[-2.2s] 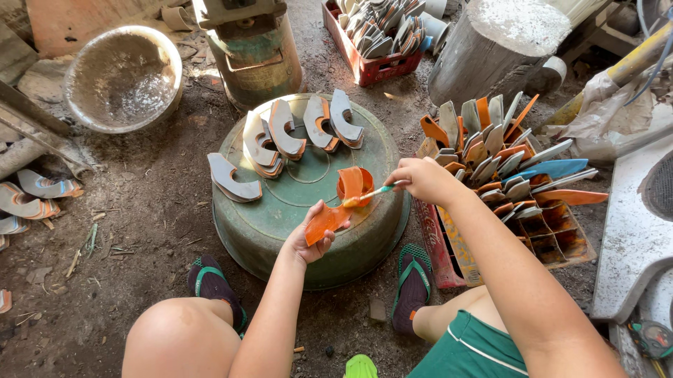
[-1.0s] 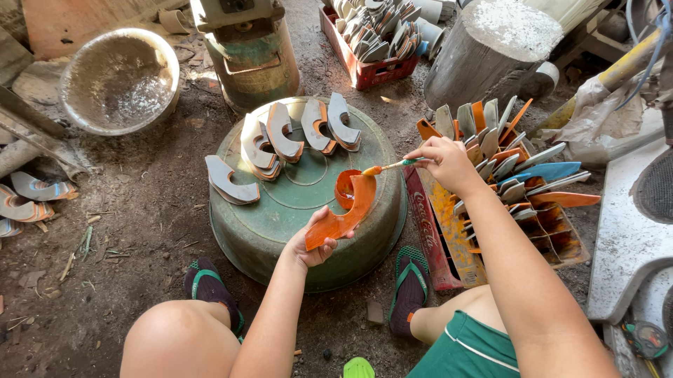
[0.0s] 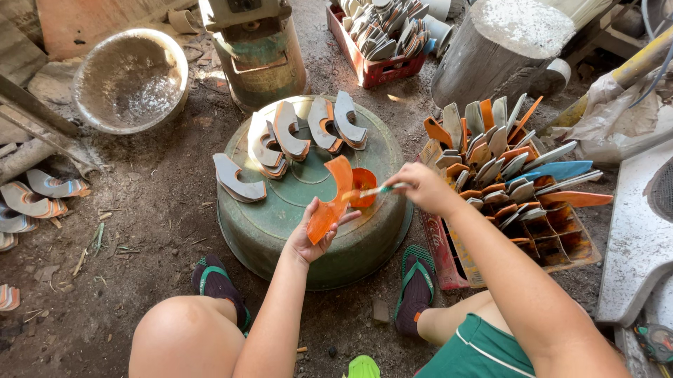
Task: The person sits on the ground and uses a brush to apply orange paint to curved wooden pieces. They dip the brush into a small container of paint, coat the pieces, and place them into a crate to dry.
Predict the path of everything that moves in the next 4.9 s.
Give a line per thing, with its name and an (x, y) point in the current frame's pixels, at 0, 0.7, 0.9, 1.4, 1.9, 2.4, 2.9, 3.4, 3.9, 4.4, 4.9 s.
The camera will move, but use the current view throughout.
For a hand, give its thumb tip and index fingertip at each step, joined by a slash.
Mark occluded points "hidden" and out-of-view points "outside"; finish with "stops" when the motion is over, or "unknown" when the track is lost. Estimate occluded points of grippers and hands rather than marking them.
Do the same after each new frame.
paintbrush with green and white handle: (373, 191) (371, 192) (368, 199) (362, 196) (368, 171) (377, 184) stops
orange curved piece: (334, 203) (334, 201) (335, 198) (334, 200) (331, 154) (487, 126) (607, 204) (586, 213) (558, 219) (549, 222) (543, 225)
left hand: (313, 196)/(343, 202) (309, 195)/(340, 198) (312, 194)/(337, 200) (314, 196)/(340, 202) (330, 185)/(317, 165) (443, 149)/(461, 109) (577, 193)/(641, 175) (578, 210)/(644, 210) (572, 238)/(634, 193) (534, 223)/(537, 224) (539, 221)/(538, 221)
right hand: (394, 193)/(387, 188) (397, 185)/(390, 182) (393, 190)/(386, 188) (392, 189)/(379, 188) (379, 163)/(377, 153) (524, 122)/(522, 112) (582, 213)/(611, 195) (571, 211)/(579, 204) (559, 210)/(570, 205) (534, 228)/(550, 219) (533, 230)/(540, 216)

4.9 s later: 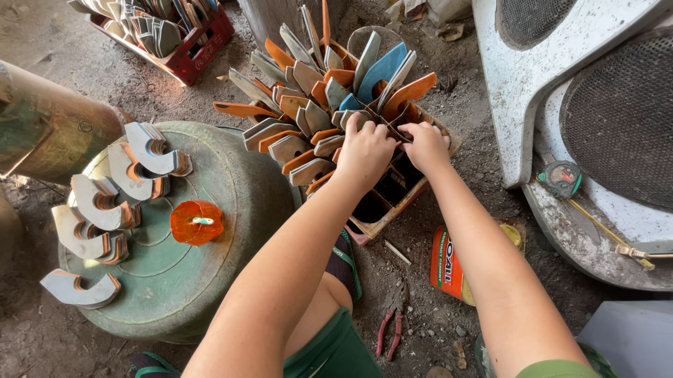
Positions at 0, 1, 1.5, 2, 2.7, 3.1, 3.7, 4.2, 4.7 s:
orange curved piece: (400, 143) (389, 146) (387, 149) (388, 150) hidden hidden hidden hidden hidden
gray curved pieces: (79, 294) (79, 294) (79, 294) (79, 294) (79, 294) (79, 294) (67, 294) (88, 279) (95, 284)
left hand: (383, 149)/(384, 150) (382, 151)/(379, 141) (379, 151)/(377, 144) (350, 128)/(355, 120) (135, 202)/(121, 189) (107, 316)/(100, 310) (117, 329)/(105, 326) (124, 318)/(114, 314) (138, 300)/(139, 293)
right hand: (401, 148)/(400, 129) (391, 149)/(388, 134) (391, 151)/(390, 141) (395, 154)/(399, 147) (326, 132)/(325, 120) (117, 276)/(111, 268) (97, 300)/(98, 283) (129, 291)/(115, 270) (118, 290)/(112, 269)

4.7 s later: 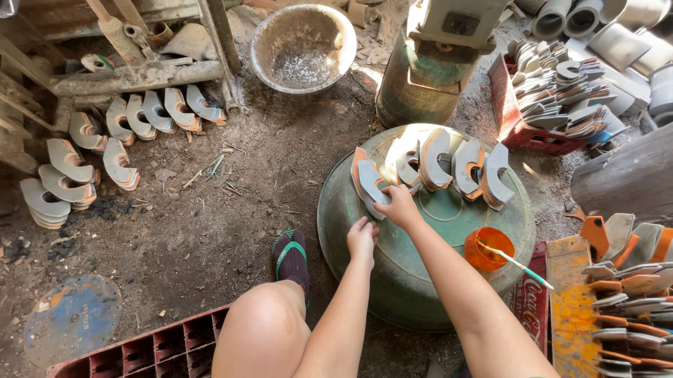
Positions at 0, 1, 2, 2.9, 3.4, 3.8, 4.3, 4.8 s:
gray curved pieces: (370, 187) (421, 228) (432, 218) (505, 211) (525, 218) (523, 222) stops
left hand: (369, 222)/(367, 216) (410, 240)/(415, 246) (431, 228)/(432, 220) (490, 239)/(498, 221) (514, 259)/(509, 225) (508, 260)/(517, 230) (502, 260)/(513, 233) (503, 261)/(510, 234)
right hand: (375, 206)/(384, 191) (417, 265)/(430, 253) (461, 242)/(453, 230) (514, 208)/(507, 199) (556, 217)/(544, 187) (554, 221)/(538, 191) (563, 218)/(540, 190) (558, 221)/(538, 191)

